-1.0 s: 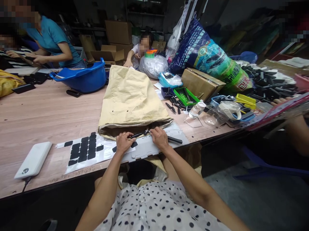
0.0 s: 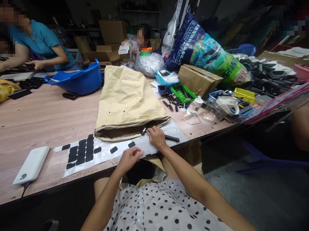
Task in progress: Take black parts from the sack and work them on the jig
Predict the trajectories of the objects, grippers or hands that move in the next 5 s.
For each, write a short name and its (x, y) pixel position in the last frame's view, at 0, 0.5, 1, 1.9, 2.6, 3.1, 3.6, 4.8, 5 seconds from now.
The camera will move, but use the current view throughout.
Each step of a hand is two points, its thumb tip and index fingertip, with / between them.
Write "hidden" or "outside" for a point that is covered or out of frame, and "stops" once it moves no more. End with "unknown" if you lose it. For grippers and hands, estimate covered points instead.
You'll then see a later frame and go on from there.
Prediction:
small hammer with black handle: (161, 135) (160, 136) (160, 136) (151, 143) (152, 142) (158, 137) stops
black plastic part: hidden hidden hidden (129, 137) (129, 137) (128, 137) (141, 169) hidden hidden
right hand: (148, 132)/(147, 132) (148, 133)/(146, 132) (147, 133)/(146, 132) (138, 136)/(135, 135) (139, 136)/(136, 134) (146, 133)/(145, 132) stops

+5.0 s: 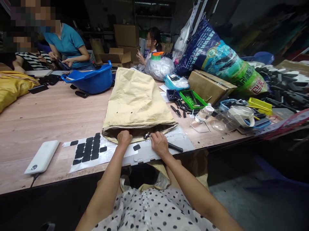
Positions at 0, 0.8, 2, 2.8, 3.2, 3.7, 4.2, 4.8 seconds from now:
small hammer with black handle: (163, 142) (163, 142) (159, 149) (166, 142) stops
black plastic part: hidden (135, 141) (136, 143) (137, 144) (138, 149) (141, 175) hidden hidden
left hand: (128, 136)/(129, 136) (133, 143)/(136, 140) (137, 144)/(138, 142) (137, 146)/(137, 143) (139, 150)/(139, 149) (140, 180)/(143, 174) (134, 129)/(132, 129) (136, 146)/(135, 144)
right hand: (151, 137)/(150, 136) (151, 137)/(150, 136) (147, 142)/(143, 140) (154, 136)/(152, 135) stops

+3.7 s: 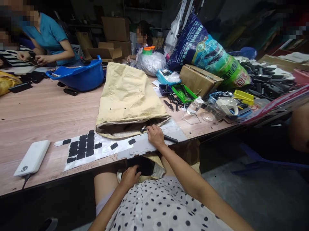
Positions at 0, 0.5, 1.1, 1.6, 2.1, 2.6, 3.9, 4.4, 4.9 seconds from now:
small hammer with black handle: (159, 135) (159, 135) (159, 135) (151, 143) (153, 144) (160, 133) stops
left hand: (138, 173)/(140, 168) (129, 125)/(127, 125) (131, 141)/(131, 140) (132, 141)/(131, 140) (132, 141)/(132, 139) (132, 142)/(131, 140) (123, 128)/(123, 128) (124, 129)/(122, 131) (133, 138)/(132, 137)
right hand: (147, 131)/(146, 129) (147, 131)/(146, 129) (148, 131)/(146, 129) (139, 137)/(134, 134) (140, 138)/(136, 136) (148, 129)/(146, 128) stops

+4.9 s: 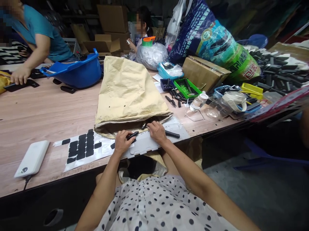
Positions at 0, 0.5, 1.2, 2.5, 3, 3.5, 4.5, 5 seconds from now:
small hammer with black handle: (161, 131) (152, 142) (162, 132) stops
left hand: (133, 136)/(132, 135) (134, 136)/(133, 135) (133, 137)/(133, 135) (140, 120)/(139, 123) (157, 114)/(154, 110) (134, 124)/(131, 123) (123, 130)/(121, 129) (133, 139)/(133, 137)
right hand: (148, 127)/(146, 126) (138, 135)/(135, 134) (149, 127)/(147, 126) stops

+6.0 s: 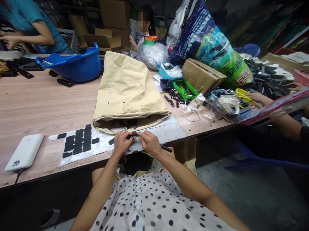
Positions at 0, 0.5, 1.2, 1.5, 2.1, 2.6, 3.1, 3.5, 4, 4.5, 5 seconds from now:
small hammer with black handle: (153, 142) (158, 138) (161, 130) (161, 131) (161, 130) (161, 130) (160, 134) (153, 142) (159, 138) (163, 128) (163, 128)
black plastic part: (130, 136) (134, 134) (141, 159) (139, 163) hidden hidden hidden hidden hidden hidden hidden
black plastic part: hidden hidden hidden hidden hidden (133, 136) (133, 135) (131, 136) (134, 135) (133, 135) (142, 163)
left hand: (133, 136)/(133, 135) (134, 136)/(133, 135) (140, 158)/(142, 156) (139, 166)/(140, 164) (122, 124)/(120, 127) (133, 137)/(134, 135) (134, 136)/(134, 134) (135, 136)/(136, 134) (135, 136)/(135, 134) (135, 136)/(135, 134) (143, 166)/(144, 165)
right hand: (140, 136)/(135, 133) (146, 130)/(141, 127) (149, 125)/(148, 124) (149, 125)/(147, 124) (148, 125)/(147, 124) (148, 125)/(147, 124) (148, 127)/(145, 125) (141, 136)/(137, 133) (148, 130)/(143, 126) (151, 124)/(150, 123) (151, 124)/(150, 123)

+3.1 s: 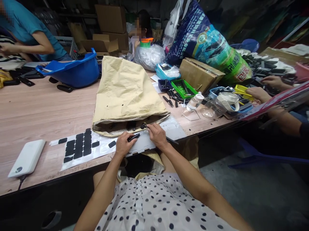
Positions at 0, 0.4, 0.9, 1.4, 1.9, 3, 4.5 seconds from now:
small hammer with black handle: (160, 135) (153, 144) (159, 139) (163, 129) (163, 128) (162, 128) (160, 136)
black plastic part: (133, 137) (131, 138) (134, 137) (133, 137) (143, 165) hidden hidden
left hand: (134, 138)/(134, 136) (135, 138)/(136, 136) (135, 138)/(135, 135) (135, 137)/(135, 136) (144, 168)/(145, 166) (133, 135)/(133, 134) (133, 137)/(134, 135)
right hand: (148, 128)/(145, 126) (141, 138)/(136, 135) (147, 131)/(143, 128) (151, 125)/(149, 124) (150, 125)/(150, 124) (150, 125)/(149, 124) (148, 129)/(144, 126)

